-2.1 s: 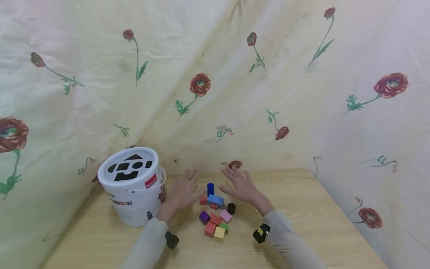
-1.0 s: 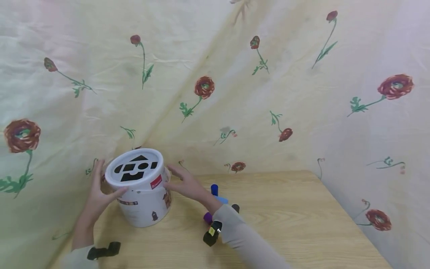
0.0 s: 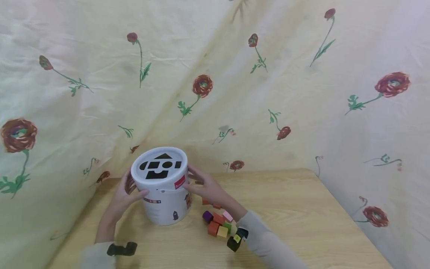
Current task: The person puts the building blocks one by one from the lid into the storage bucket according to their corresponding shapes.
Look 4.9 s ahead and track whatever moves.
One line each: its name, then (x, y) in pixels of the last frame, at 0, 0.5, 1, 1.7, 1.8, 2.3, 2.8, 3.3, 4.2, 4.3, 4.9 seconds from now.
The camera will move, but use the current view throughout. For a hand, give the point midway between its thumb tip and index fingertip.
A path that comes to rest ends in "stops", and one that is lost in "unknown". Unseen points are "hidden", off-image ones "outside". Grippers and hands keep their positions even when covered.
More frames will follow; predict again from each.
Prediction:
white shape-sorter bucket: (163, 186) (175, 185) stops
dark brown cylinder block: (234, 208) (234, 208) (234, 208) (234, 208) (234, 208) (234, 208) (234, 208) (233, 207) (234, 204) (233, 201) (225, 183)
left hand: (147, 177) (162, 176) (160, 172) (162, 164) stops
right hand: (191, 174) (205, 173) (206, 173) (217, 177) (220, 179) (235, 195) (240, 203) (241, 206) (242, 203) (241, 201) (233, 183)

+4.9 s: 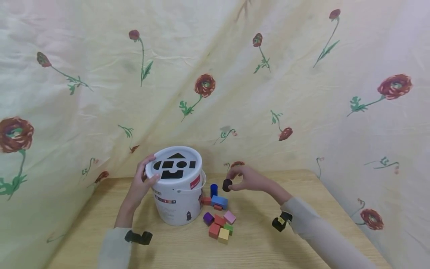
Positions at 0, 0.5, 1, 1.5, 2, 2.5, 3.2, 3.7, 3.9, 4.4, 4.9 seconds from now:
dark brown cylinder block: (227, 185) (213, 162) (193, 155) (183, 158) (182, 160) hidden hidden hidden hidden hidden hidden
right hand: (235, 185) (222, 162) (202, 154) (191, 157) (190, 159) (190, 160) (198, 160) (215, 168) (218, 176) (220, 187) (222, 190)

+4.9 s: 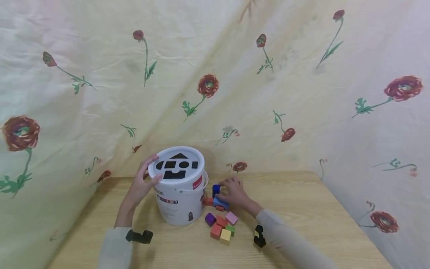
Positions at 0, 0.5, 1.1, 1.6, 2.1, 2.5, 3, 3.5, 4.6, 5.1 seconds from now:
dark blue cylinder block: (216, 191) (216, 190) (215, 188) (215, 179) (216, 165) (210, 154) (197, 152) (193, 153) (188, 156) (186, 157)
right hand: (224, 191) (223, 191) (222, 188) (222, 180) (223, 165) (217, 154) (204, 152) (200, 153) (195, 155) (194, 156)

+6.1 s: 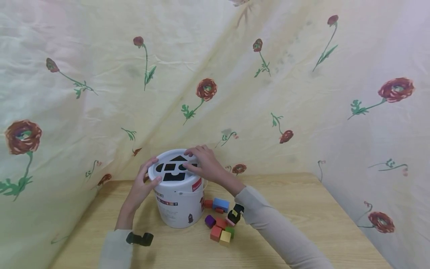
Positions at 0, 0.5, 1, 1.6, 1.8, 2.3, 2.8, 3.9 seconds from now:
right hand: (191, 160) (195, 160) (206, 160) (221, 172) (224, 181) (231, 197) (232, 203) (226, 213)

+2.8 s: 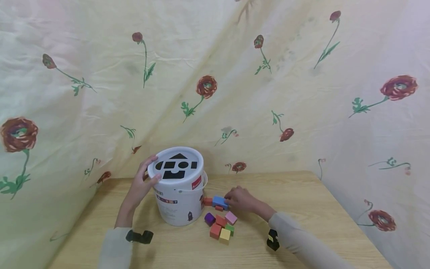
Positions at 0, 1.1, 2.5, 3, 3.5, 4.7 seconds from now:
light blue arch block: (221, 203) (217, 209) (206, 189) (178, 172) (172, 171) hidden
right hand: (231, 201) (226, 211) (218, 190) (191, 172) (181, 171) (181, 195)

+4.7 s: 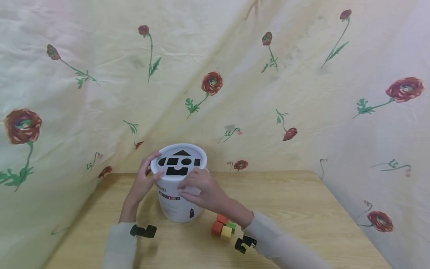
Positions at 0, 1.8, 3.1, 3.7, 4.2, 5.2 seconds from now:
purple cylinder block: hidden hidden (175, 245) (175, 207) (179, 171) (189, 153)
right hand: (186, 192) outside (179, 248) (181, 208) (185, 171) (193, 152)

